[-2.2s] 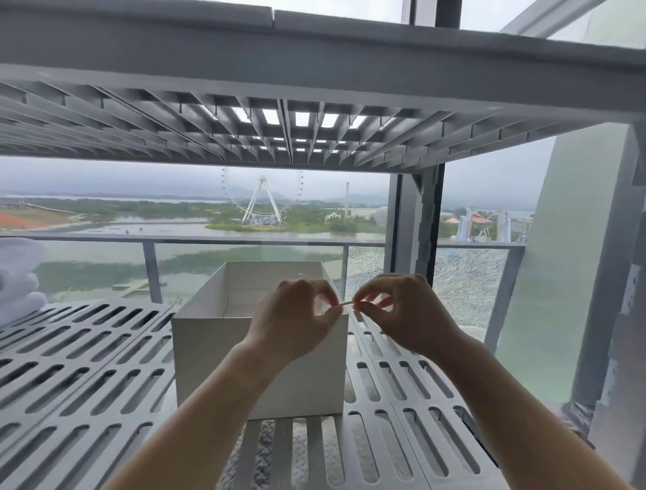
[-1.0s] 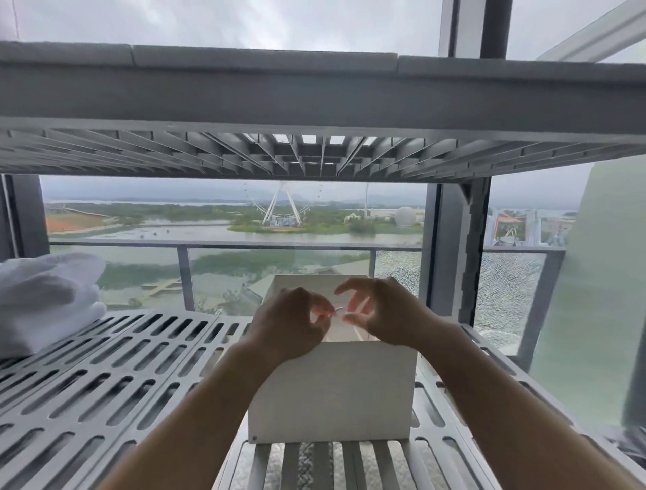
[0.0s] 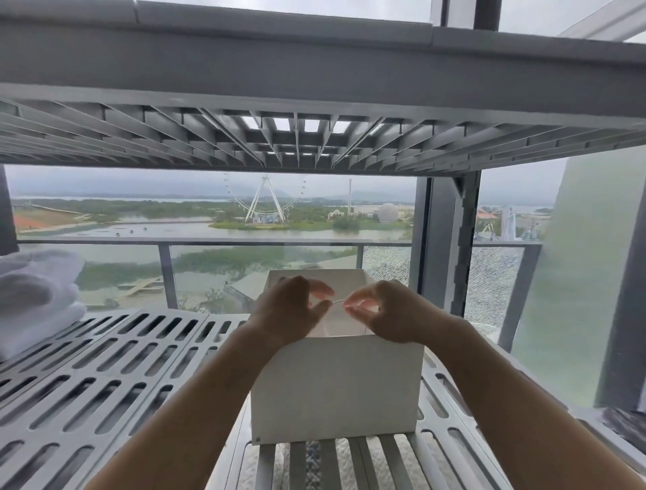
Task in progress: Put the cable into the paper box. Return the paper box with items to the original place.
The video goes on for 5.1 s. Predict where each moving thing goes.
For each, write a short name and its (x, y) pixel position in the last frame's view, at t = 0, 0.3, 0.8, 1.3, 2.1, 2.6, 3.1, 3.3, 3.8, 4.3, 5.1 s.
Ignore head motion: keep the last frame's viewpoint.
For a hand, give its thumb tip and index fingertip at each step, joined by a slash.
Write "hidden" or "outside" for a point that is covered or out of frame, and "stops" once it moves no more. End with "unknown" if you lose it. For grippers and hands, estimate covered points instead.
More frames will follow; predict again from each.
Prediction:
white paper box: (335, 357) (335, 357) (335, 357) (335, 357) (336, 361) (333, 360) (344, 380) (413, 454) hidden hidden hidden
white cable: (339, 302) (337, 315) (349, 312) (349, 320) (349, 323) (355, 322) (368, 363) (468, 471) hidden hidden hidden
left hand: (331, 300)/(334, 292) (332, 314)/(325, 331) (338, 320)/(310, 348) (336, 343)/(304, 349) (331, 372)/(327, 333) (329, 394)/(317, 337) (309, 451)/(303, 388) outside/(349, 478) unknown
right hand: (344, 307)/(340, 303) (337, 315)/(349, 339) (345, 313)/(350, 323) (345, 316)/(350, 318) (345, 368)/(353, 331) (341, 386)/(363, 344) (348, 447)/(385, 414) outside unknown

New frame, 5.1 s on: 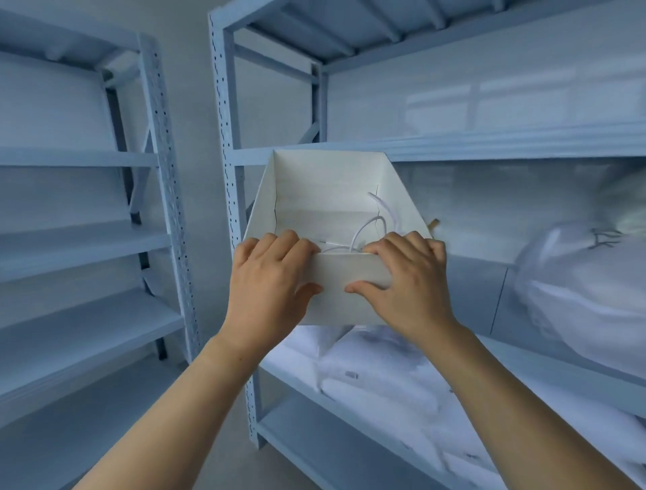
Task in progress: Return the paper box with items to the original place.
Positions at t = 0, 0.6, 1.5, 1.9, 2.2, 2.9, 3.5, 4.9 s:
white paper box: (335, 239) (430, 122) outside outside outside outside outside outside
white cable: (366, 224) (466, 107) outside hidden hidden hidden hidden hidden
left hand: (313, 287)/(305, 256) (408, 173)/(403, 145) outside outside outside outside outside outside
right hand: (343, 284)/(365, 256) (435, 170)/(458, 139) outside outside outside outside outside outside

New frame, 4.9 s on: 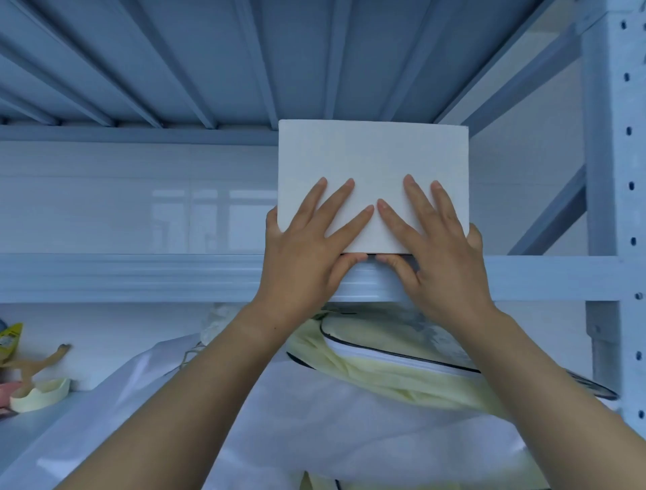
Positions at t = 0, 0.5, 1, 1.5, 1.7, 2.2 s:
white paper box: (373, 188) (495, 193) (513, 202) (506, 202) (510, 203) (516, 203)
left hand: (363, 246)/(366, 203) (480, 245)/(486, 208) (492, 243)/(507, 216) (501, 231)/(505, 189) (503, 229)/(512, 196) (504, 229)/(512, 198)
right hand: (381, 247)/(383, 199) (495, 250)/(501, 203) (518, 238)/(510, 210) (516, 221)/(524, 181) (515, 222)/(525, 182) (519, 218)/(524, 191)

